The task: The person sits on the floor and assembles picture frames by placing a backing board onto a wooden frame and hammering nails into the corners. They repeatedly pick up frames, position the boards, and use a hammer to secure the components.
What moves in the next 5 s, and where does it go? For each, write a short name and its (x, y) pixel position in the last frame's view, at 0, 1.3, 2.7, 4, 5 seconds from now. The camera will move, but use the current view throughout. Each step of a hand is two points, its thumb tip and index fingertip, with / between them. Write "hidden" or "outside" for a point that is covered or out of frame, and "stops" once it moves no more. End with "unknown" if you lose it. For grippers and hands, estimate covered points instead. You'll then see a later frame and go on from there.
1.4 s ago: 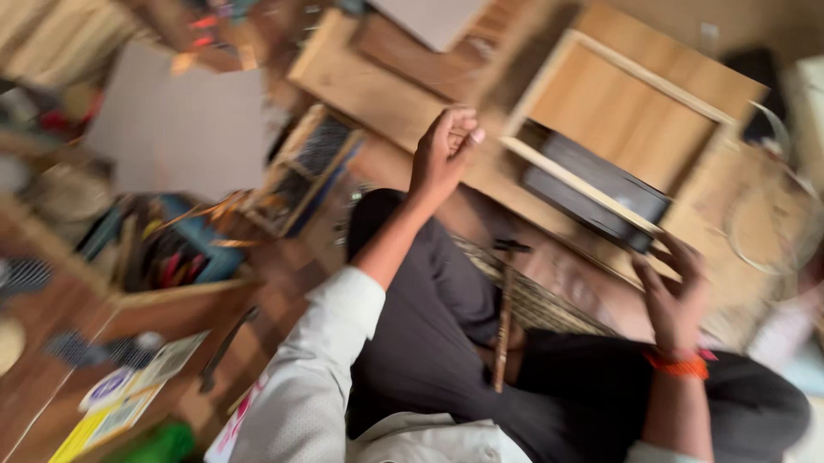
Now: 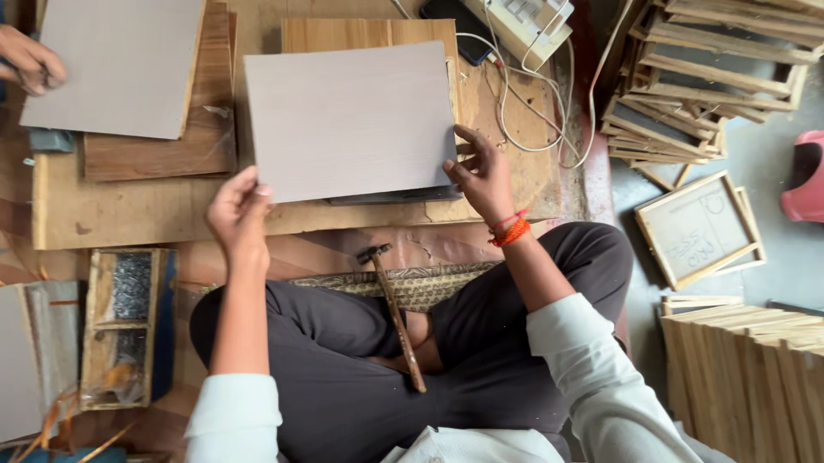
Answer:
wooden-handled hammer: (395, 315) (395, 315) (395, 315) (395, 315) (474, 212)
left hand: (266, 189)/(255, 172) (282, 181)/(270, 164) (137, 301)/(132, 298) (424, 168)/(417, 164) (428, 172)/(421, 169)
right hand: (448, 168)/(458, 128) (444, 173)/(440, 168) (446, 174)/(438, 167) (435, 215)/(437, 188) (486, 281)/(491, 240)

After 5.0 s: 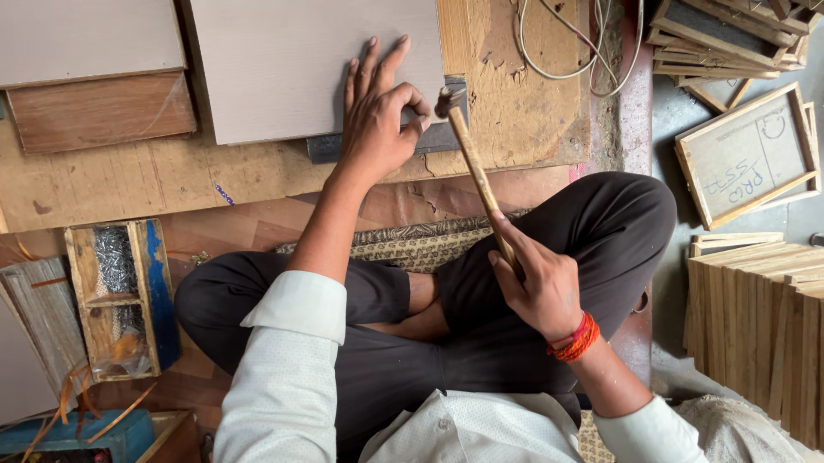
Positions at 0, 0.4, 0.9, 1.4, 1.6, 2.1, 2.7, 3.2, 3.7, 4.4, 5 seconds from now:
grey backing board: (319, 54) (320, 58) (318, 52) (318, 51) (320, 59) (319, 62) (322, 53) (396, 32) (397, 33) (390, 32) (389, 35)
wooden-handled hammer: (479, 177) (479, 173) (478, 177) (484, 165) (494, 172) (473, 175) (469, 174) (418, 158) (403, 159) (409, 151) (378, 153)
left hand: (424, 122)/(415, 120) (426, 121)/(415, 121) (421, 110)/(412, 112) (414, 112)/(407, 116) (414, 111)/(406, 117) (411, 112)/(405, 116) (239, 125)/(236, 125) (291, 118)/(286, 118) (335, 111)/(325, 116) (318, 123)/(318, 108) (312, 117)/(303, 107)
right hand: (492, 258)/(498, 214) (496, 255)/(498, 215) (503, 256)/(498, 208) (517, 248)/(511, 208) (516, 251)/(513, 213) (502, 254)/(497, 214) (492, 251)/(490, 208) (450, 233)/(442, 186) (437, 233)/(428, 191) (437, 236)/(437, 195) (421, 230)/(417, 191)

